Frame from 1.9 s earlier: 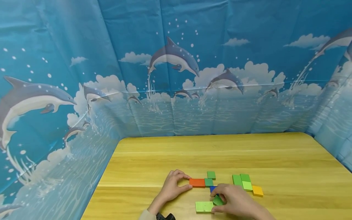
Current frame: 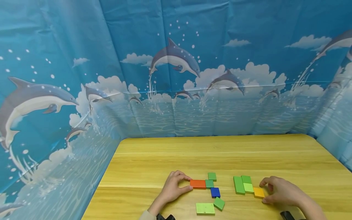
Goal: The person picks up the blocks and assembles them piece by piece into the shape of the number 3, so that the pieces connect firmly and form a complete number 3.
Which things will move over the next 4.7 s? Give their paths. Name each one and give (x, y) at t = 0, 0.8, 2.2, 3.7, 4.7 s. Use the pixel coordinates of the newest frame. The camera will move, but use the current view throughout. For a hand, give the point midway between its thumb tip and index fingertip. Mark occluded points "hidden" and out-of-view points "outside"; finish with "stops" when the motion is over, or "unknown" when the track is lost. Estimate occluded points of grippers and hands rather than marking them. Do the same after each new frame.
yellow square block: (259, 193) (259, 192) (259, 201) hidden (195, 219)
right hand: (266, 193) (265, 193) (268, 204) outside outside

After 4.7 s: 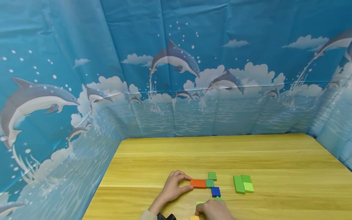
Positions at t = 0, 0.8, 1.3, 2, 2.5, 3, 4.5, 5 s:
yellow square block: (195, 218) (193, 219) (193, 219) (193, 219) outside (193, 219) (187, 208) (188, 206)
right hand: outside (199, 219) (212, 207) (214, 209) outside outside (195, 211) (196, 210)

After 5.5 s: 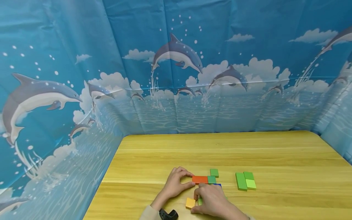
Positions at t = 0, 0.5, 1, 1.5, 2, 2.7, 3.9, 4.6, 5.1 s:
green square block: (249, 175) (249, 175) (249, 175) (249, 175) (249, 175) hidden (248, 170) (230, 159) (218, 159)
right hand: (198, 207) (199, 207) (200, 205) (201, 206) (201, 205) (239, 179) (254, 171) (236, 160) (223, 159)

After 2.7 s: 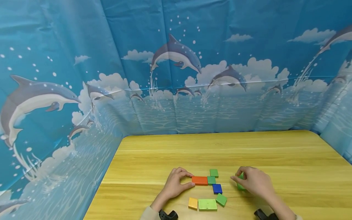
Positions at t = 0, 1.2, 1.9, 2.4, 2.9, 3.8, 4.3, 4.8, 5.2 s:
green square block: hidden (248, 170) (230, 159) (218, 159) (214, 160) (212, 162) stops
right hand: (239, 179) (254, 171) (235, 160) (223, 159) (220, 160) stops

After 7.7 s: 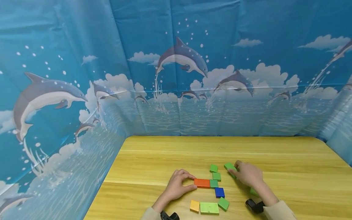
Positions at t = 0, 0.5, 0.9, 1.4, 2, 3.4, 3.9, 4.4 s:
long green rectangular block: (232, 169) (231, 168) (226, 162) (216, 155) (204, 157) (203, 163) stops
right hand: (237, 170) (239, 172) (234, 164) (224, 157) (211, 157) (211, 163) (210, 163) (219, 156)

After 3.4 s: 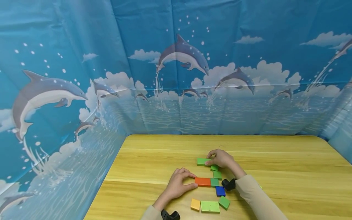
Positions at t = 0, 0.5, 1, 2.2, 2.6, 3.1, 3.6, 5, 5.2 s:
lime green square block: (257, 188) (257, 188) hidden (255, 185) (246, 176) (228, 161) (211, 152) (191, 159) (191, 159)
right hand: (211, 162) (211, 162) (220, 155) (262, 189) (253, 179) (235, 163) (217, 153) (196, 158) (196, 158)

